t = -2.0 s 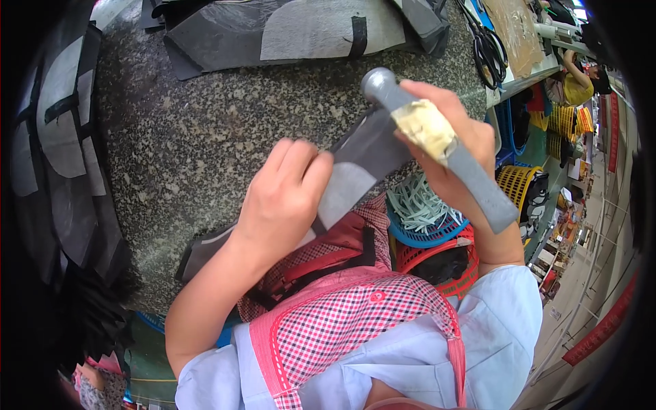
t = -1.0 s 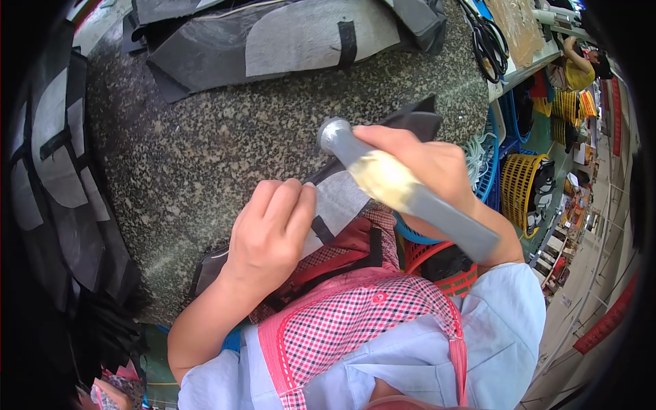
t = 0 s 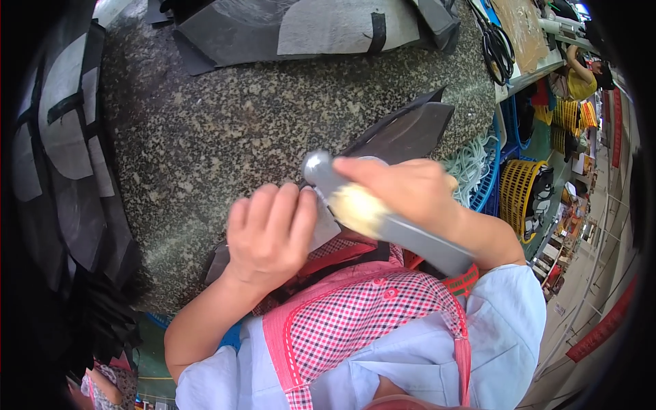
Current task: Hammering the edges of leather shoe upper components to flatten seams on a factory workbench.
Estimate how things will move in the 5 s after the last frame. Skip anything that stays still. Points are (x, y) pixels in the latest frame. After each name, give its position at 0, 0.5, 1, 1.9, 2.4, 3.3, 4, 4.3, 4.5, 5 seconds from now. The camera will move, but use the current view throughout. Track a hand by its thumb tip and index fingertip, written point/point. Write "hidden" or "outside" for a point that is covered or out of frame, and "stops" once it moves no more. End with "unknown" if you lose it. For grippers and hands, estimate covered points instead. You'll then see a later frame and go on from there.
metal hammer with wooden handle: (361, 210) (349, 195) (359, 202) (355, 185) (376, 202) (305, 229) (306, 237) (316, 228) (295, 224) (297, 240)
dark leather upper with gray patch: (333, 205) (327, 211) (330, 212) (343, 204) (350, 200) (350, 184) (354, 181) (355, 173) (355, 166) (355, 179)
left hand: (297, 207)/(302, 191) (282, 219)/(284, 202) (277, 229)/(280, 213) (281, 228)/(282, 210) (269, 230)/(277, 215) (249, 232)/(254, 217) (245, 239)/(247, 225) (244, 240)/(247, 229) (246, 242)/(249, 230) (254, 243)/(247, 231)
right hand: (353, 199)/(345, 159) (348, 210)/(330, 160) (336, 213)/(312, 174) (354, 215)/(362, 187) (345, 227)/(354, 201) (323, 240)/(321, 215) (318, 247)/(319, 227) (307, 242)/(312, 217) (303, 238)/(305, 214) (306, 248)/(308, 227)

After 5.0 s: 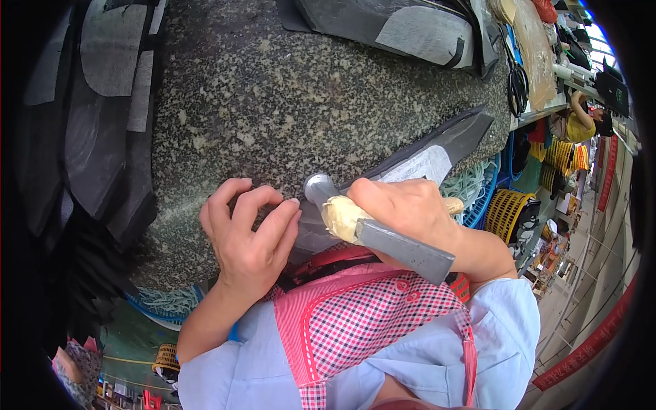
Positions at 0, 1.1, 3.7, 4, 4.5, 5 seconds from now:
metal hammer with wooden handle: (347, 219) (329, 205) (482, 33) (488, 56) (437, 178) (440, 178)
dark leather upper with gray patch: (408, 170) (426, 167) outside stops
dark leather upper with gray patch: hidden hidden hidden (358, 240) (350, 215) (344, 211)
right hand: (352, 229)/(364, 207) (352, 212)/(352, 189) (476, 38)/(471, 30) (479, 66)/(484, 61) (440, 187)/(450, 174) (441, 187)/(452, 171)

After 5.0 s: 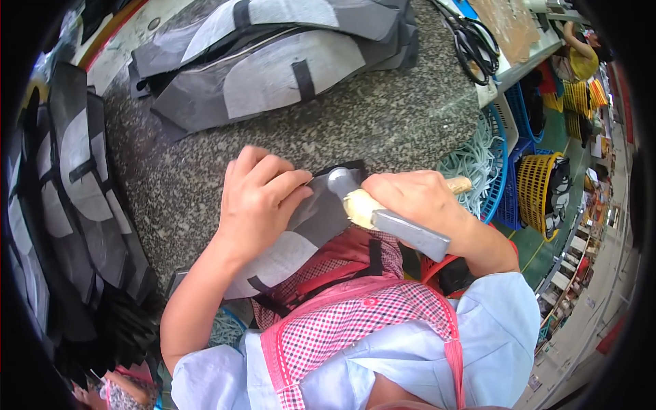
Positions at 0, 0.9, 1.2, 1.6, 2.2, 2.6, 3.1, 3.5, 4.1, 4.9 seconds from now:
metal hammer with wooden handle: (364, 208) (356, 187) (346, 202) (341, 202) (334, 187) (334, 203) (368, 186) (341, 201) (324, 216) (310, 233)
dark leather upper with gray patch: (272, 261) (279, 258) (283, 258) (290, 262) (296, 260) (295, 259) (309, 242) (303, 244) (297, 252) (292, 257)
left hand: (301, 191)/(304, 174) (293, 213)/(302, 191) (291, 211)/(294, 185) (291, 221)/(293, 195) (288, 227)/(293, 203) (288, 232)/(290, 213) (297, 226)/(301, 202) (288, 238)/(289, 215) (283, 243)/(282, 226) (271, 261)/(270, 244)
right hand: (370, 216)/(377, 197) (355, 204)/(365, 181) (346, 209)/(357, 192) (343, 212)/(353, 196) (337, 203)/(345, 178) (343, 210)/(344, 192) (341, 208)/(349, 187) (339, 208)/(348, 191) (326, 222)/(335, 208) (310, 243)/(318, 226)

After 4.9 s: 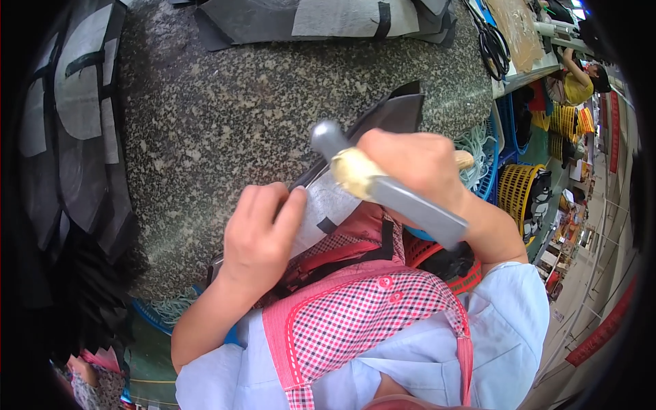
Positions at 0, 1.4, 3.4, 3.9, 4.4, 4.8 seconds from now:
metal hammer with wooden handle: (359, 173) (373, 148) (333, 174) (335, 204) (300, 210) (289, 205)
dark leather upper with gray patch: (320, 208) (345, 171) (343, 180) (343, 171) (347, 163) (348, 151)
left hand: (290, 214)/(299, 189) (309, 179)/(312, 158) (260, 214)/(265, 201) (256, 220)/(261, 205) (245, 225)/(248, 208) (249, 226)/(242, 210)
right hand: (354, 185)/(371, 164) (372, 153)/(383, 132) (330, 194)/(342, 165) (315, 215)/(323, 189) (315, 220)/(316, 195) (317, 224)/(301, 198)

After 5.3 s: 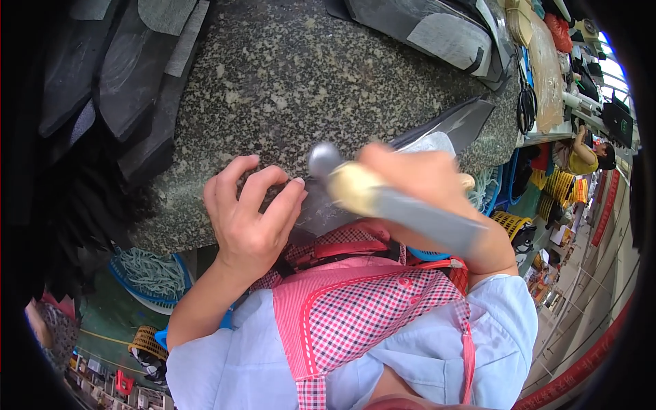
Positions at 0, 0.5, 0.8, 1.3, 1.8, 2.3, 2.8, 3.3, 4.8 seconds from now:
metal hammer with wooden handle: (359, 189) (385, 168) (343, 204) (338, 174) (503, 193) (486, 182) (481, 97) (472, 122) (462, 35)
dark leather upper with gray patch: (405, 154) (396, 170) (407, 157) (406, 166) (426, 161) outside (456, 17) (458, 7) hidden
left hand: (292, 198)/(294, 184) (294, 205)/(297, 189) (300, 205)/(302, 192) (293, 202)/(278, 203) (377, 187)/(416, 161) unknown
right hand: (355, 201)/(371, 176) (361, 180)/(385, 155) (345, 202)/(364, 184) (344, 184)/(362, 165) (463, 192)/(481, 186) (458, 187)/(469, 180) (474, 108)/(484, 98) (469, 136)/(477, 122) (458, 57)/(457, 46)

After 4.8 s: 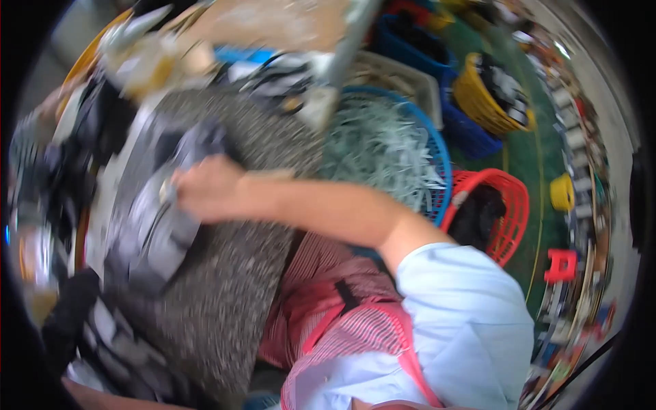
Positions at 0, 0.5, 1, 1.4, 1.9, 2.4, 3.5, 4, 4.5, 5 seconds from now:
metal hammer with wooden handle: (171, 191) (235, 240) (279, 268) (288, 272) (259, 275) (270, 271) (253, 280) (241, 270) (238, 267) (254, 289)
dark leather upper with gray patch: hidden (218, 323) (253, 332) (257, 334) (256, 335) (258, 333) (266, 328) (255, 322) (248, 316) (257, 319)
right hand: (189, 204)/(185, 190) (244, 257)/(234, 245) (288, 274)/(278, 264) (295, 278)/(280, 267) (267, 276)/(253, 259) (272, 278)/(260, 262) (265, 289)/(252, 273) (253, 279)/(243, 268) (248, 279)/(243, 261) (263, 294)/(252, 281)

